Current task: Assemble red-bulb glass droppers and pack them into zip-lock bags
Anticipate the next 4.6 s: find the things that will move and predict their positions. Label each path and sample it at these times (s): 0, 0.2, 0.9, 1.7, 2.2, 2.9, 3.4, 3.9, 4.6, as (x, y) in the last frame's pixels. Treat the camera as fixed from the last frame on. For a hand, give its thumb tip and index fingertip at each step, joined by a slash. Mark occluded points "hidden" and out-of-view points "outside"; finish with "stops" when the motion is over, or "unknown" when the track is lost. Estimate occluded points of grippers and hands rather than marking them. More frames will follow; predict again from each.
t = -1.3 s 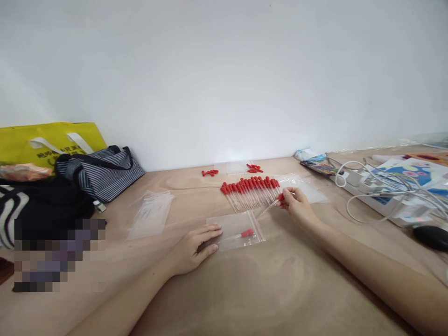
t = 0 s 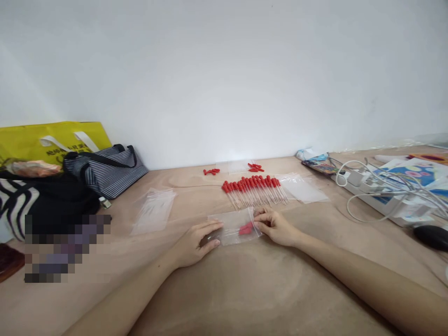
red-bulb glass dropper: (237, 234) (238, 233) (237, 233) (238, 233) (237, 234) (237, 234) (237, 234) (238, 236) (243, 241)
red-bulb glass dropper: hidden hidden (252, 185) (272, 205) (245, 224) (236, 224) (235, 224) (235, 226) hidden
red-bulb glass dropper: hidden hidden hidden hidden hidden hidden (260, 191) (263, 188) (265, 209)
left hand: (218, 242)/(224, 226) (218, 242)/(226, 229) (217, 242)/(227, 232) (218, 242)/(224, 223) (219, 242)/(225, 222) (218, 241)/(225, 225) (218, 241)/(226, 228) (218, 242)/(227, 229) (223, 250)/(228, 222)
right hand: (255, 223)/(252, 229) (259, 212)/(255, 214) (247, 178)/(246, 177) (277, 195)/(282, 195) (251, 223)/(254, 219) (248, 221)/(244, 218) (254, 189)/(258, 191) (261, 185)/(263, 187) (267, 202)/(268, 204)

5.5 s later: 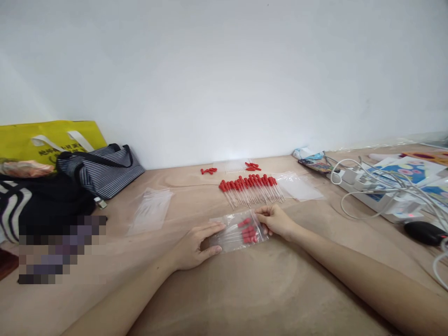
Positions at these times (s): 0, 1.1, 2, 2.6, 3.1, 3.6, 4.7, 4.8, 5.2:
red-bulb glass dropper: hidden (251, 182) (273, 200) (252, 212) (247, 214) (239, 221) (234, 223) hidden hidden
right hand: (251, 216)/(252, 220) (248, 173)/(248, 180) (272, 196)/(282, 194) (255, 209)/(260, 210) (255, 212)/(255, 213) (249, 214)/(247, 213) (245, 220)/(251, 217) stops

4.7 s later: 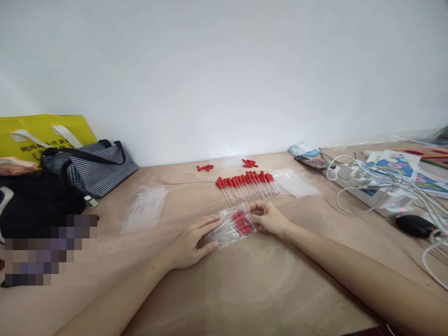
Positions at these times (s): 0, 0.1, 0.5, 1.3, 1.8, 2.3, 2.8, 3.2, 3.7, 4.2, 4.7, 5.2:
clear zip-lock bag: (230, 227) (230, 226) (231, 226) (230, 226) (231, 227) (231, 227) (231, 225) (220, 226) (183, 201) stops
clear zip-lock bag: hidden hidden hidden hidden hidden hidden hidden hidden hidden (146, 202) (150, 198) (232, 228)
right hand: (242, 217)/(248, 214) (242, 216)/(248, 214) (240, 215)/(248, 216) (242, 218)/(248, 216) (241, 218)/(246, 217) (246, 221)/(246, 220) (249, 221)/(249, 213) (254, 211)/(256, 210) (252, 215)/(254, 214) (252, 216)/(253, 216) (253, 213)/(254, 215) (257, 186)/(257, 186)

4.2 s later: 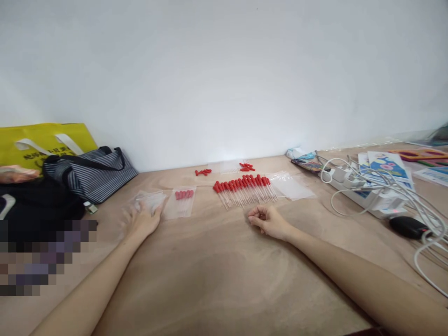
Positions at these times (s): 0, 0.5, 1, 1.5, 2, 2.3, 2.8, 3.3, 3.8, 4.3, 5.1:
clear zip-lock bag: (145, 207) (149, 203) (228, 232) (229, 232) (230, 232) (230, 232) (230, 230) (232, 229) (232, 229) (236, 226) (237, 227)
red-bulb glass dropper: hidden hidden hidden (252, 190) (266, 199) (264, 203) (259, 208) (242, 222) (232, 231) (235, 225) (236, 226)
left hand: (161, 206)/(143, 202) (164, 204)/(165, 195) (226, 255)/(234, 233) (225, 257)/(234, 236) (217, 243)/(228, 232) (218, 246)/(228, 231) (219, 248)/(227, 228) (220, 248)/(227, 226) (220, 249)/(229, 229) (216, 242)/(224, 234) (214, 243)/(228, 232)
right hand: (248, 220)/(250, 219) (250, 216)/(251, 219) (254, 190)/(254, 190) (250, 187)/(251, 185) (259, 199)/(266, 186) (256, 205)/(270, 188) (261, 201)/(264, 200) (245, 224)/(250, 218) (241, 228)/(236, 231) (251, 212)/(255, 215) (252, 184)/(256, 181)

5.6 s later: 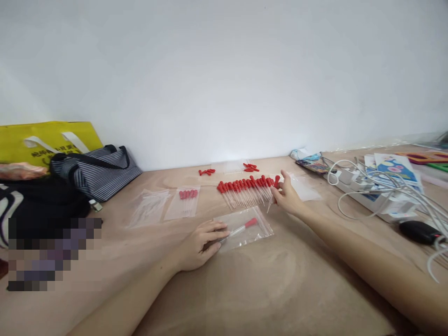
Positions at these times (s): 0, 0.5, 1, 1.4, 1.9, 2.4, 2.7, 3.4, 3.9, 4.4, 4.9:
red-bulb glass dropper: (274, 190) (267, 204) (252, 218) (247, 234) (246, 236) (246, 235) (246, 235) (247, 236) hidden hidden hidden
red-bulb glass dropper: hidden hidden hidden hidden hidden (260, 188) (274, 180) (260, 217) (246, 227) stops
right hand: (270, 188)/(280, 171) (268, 199)/(271, 198) (256, 216)/(253, 214) (252, 222)/(256, 228) (260, 191)/(258, 190) (256, 185)/(256, 182) (272, 177)/(269, 180) (268, 204)/(269, 204) (252, 220)/(257, 223) (265, 194)/(266, 195) (258, 187)/(256, 184)

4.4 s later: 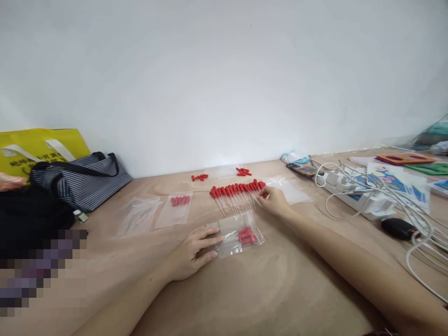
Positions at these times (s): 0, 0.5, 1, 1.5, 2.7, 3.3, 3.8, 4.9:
red-bulb glass dropper: hidden (253, 194) (265, 193) (261, 211) (236, 229) (234, 228) (235, 227) hidden
red-bulb glass dropper: hidden hidden hidden hidden hidden (266, 189) hidden (262, 212)
left hand: (214, 254)/(225, 239) (215, 254)/(225, 239) (214, 254)/(225, 239) (217, 256)/(230, 246) stops
right hand: (258, 198)/(259, 200) (251, 192)/(249, 189) (261, 193)/(265, 178) (263, 206)/(265, 204) (248, 233)/(245, 223) (258, 183)/(259, 181) unknown

